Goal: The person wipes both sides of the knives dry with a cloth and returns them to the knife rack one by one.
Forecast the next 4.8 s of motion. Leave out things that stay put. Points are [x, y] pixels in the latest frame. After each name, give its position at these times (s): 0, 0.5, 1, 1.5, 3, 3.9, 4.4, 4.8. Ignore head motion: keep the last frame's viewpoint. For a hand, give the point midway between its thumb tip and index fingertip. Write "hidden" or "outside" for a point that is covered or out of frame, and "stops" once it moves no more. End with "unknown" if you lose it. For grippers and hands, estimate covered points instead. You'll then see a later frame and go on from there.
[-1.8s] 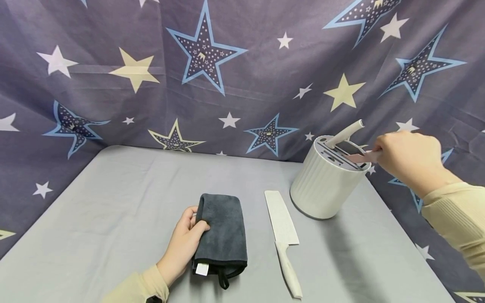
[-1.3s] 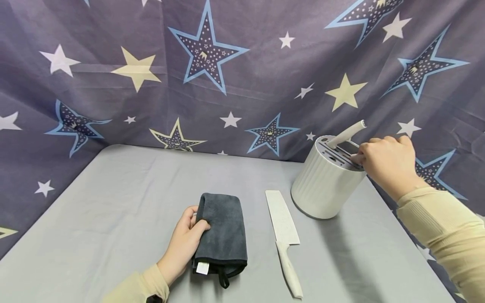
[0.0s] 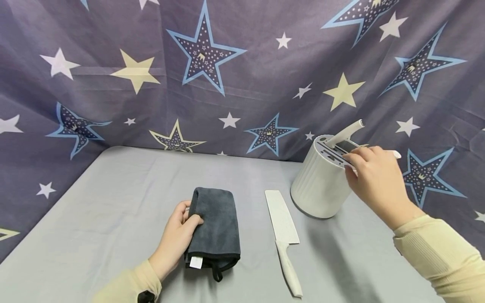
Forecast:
dark gray folded cloth: [214, 226] [210, 225] [210, 228] [210, 229] [210, 227] [207, 225] [204, 214] [203, 204]
white cleaver knife: [284, 230] [284, 230] [284, 230] [285, 230] [293, 228] [294, 214] [285, 211] [274, 214]
left hand: [196, 211] [192, 209] [192, 210] [194, 213] [195, 217] [195, 213] [193, 205] [192, 199]
right hand: [339, 161] [313, 192] [295, 222] [281, 247] [292, 251] [298, 238] [294, 237] [286, 241]

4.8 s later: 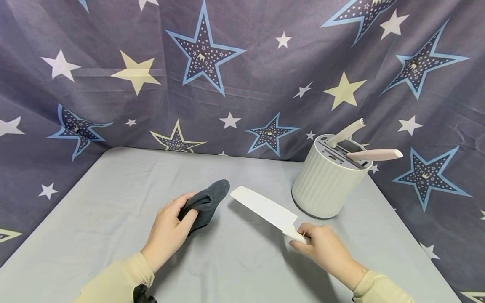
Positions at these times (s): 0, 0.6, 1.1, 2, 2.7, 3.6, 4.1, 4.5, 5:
dark gray folded cloth: [203, 205] [204, 192] [204, 189] [209, 203] [209, 203] [210, 202] [208, 201] [211, 201] [216, 205]
white cleaver knife: [275, 215] [263, 224] [253, 225] [249, 224] [249, 221] [245, 220] [243, 222] stops
left hand: [192, 200] [192, 191] [196, 190] [210, 206] [217, 217] [220, 215] [217, 209] [221, 211] [225, 217]
right hand: [287, 241] [280, 252] [274, 254] [271, 252] [274, 249] [270, 245] [267, 246] stops

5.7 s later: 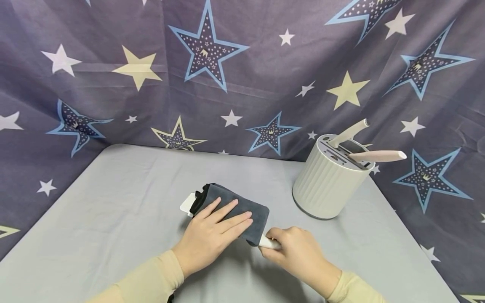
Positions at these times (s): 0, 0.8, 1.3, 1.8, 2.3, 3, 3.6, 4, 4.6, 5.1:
dark gray folded cloth: [231, 212] [221, 206] [213, 203] [205, 201] [200, 200] [205, 202] [216, 207] [223, 209] [233, 213] [232, 211]
left hand: [238, 224] [225, 218] [218, 214] [210, 212] [209, 211] [213, 214] [223, 219] [229, 222] [240, 227] [237, 225]
right hand: [259, 246] [262, 243] [265, 244] [269, 246] [271, 247] [270, 247] [267, 247] [265, 247] [260, 245] [260, 245]

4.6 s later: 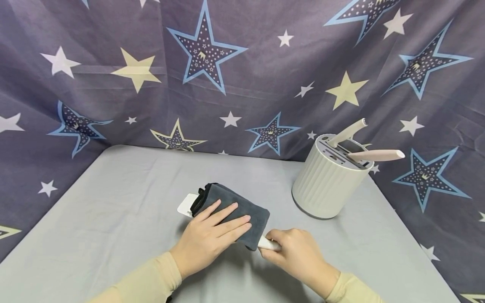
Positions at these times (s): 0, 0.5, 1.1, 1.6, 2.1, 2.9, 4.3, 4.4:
dark gray folded cloth: [231, 213] [230, 211] [219, 206] [205, 199] [197, 198] [188, 193] [209, 215] [210, 215]
white cleaver knife: [237, 224] [239, 224] [240, 223] [241, 221] [243, 219] [246, 213] [238, 206] [239, 206]
left hand: [238, 227] [235, 225] [224, 219] [213, 211] [203, 209] [177, 187] [181, 190] [182, 189]
right hand: [258, 245] [259, 245] [262, 247] [264, 246] [265, 245] [268, 241] [257, 237] [257, 237]

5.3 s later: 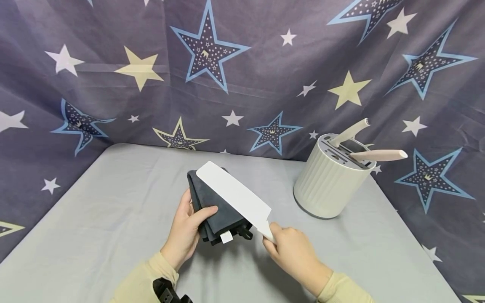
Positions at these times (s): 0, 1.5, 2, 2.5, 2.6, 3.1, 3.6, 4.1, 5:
dark gray folded cloth: [218, 210] [224, 215] [226, 216] [225, 216] [225, 216] [216, 211] [208, 206] [197, 200] [190, 194]
white cleaver knife: [246, 203] [238, 201] [233, 202] [231, 203] [231, 203] [235, 206] [236, 208] [238, 211] [238, 206]
left hand: [204, 192] [214, 204] [215, 208] [214, 209] [213, 208] [206, 203] [195, 197] [185, 193] [180, 190]
right hand: [265, 239] [253, 239] [248, 241] [248, 240] [249, 241] [252, 242] [257, 245] [259, 246] [261, 242]

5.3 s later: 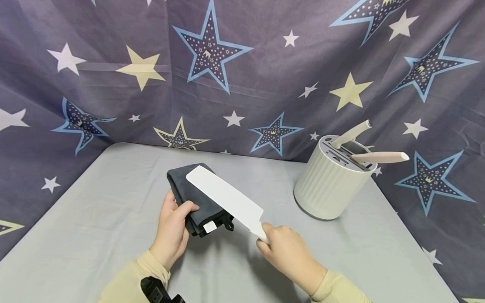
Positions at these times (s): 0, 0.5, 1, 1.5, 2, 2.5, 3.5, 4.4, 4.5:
dark gray folded cloth: [197, 199] [207, 207] [211, 210] [216, 212] [218, 214] [211, 210] [198, 196] [217, 198] [220, 199]
white cleaver knife: [237, 205] [233, 201] [230, 200] [228, 199] [228, 200] [227, 201] [228, 200] [232, 188] [232, 187]
left hand: [187, 194] [196, 198] [200, 202] [206, 204] [207, 206] [200, 202] [188, 189] [207, 193] [209, 195]
right hand: [258, 240] [254, 238] [249, 236] [246, 236] [246, 237] [246, 237] [242, 240] [240, 227] [240, 226]

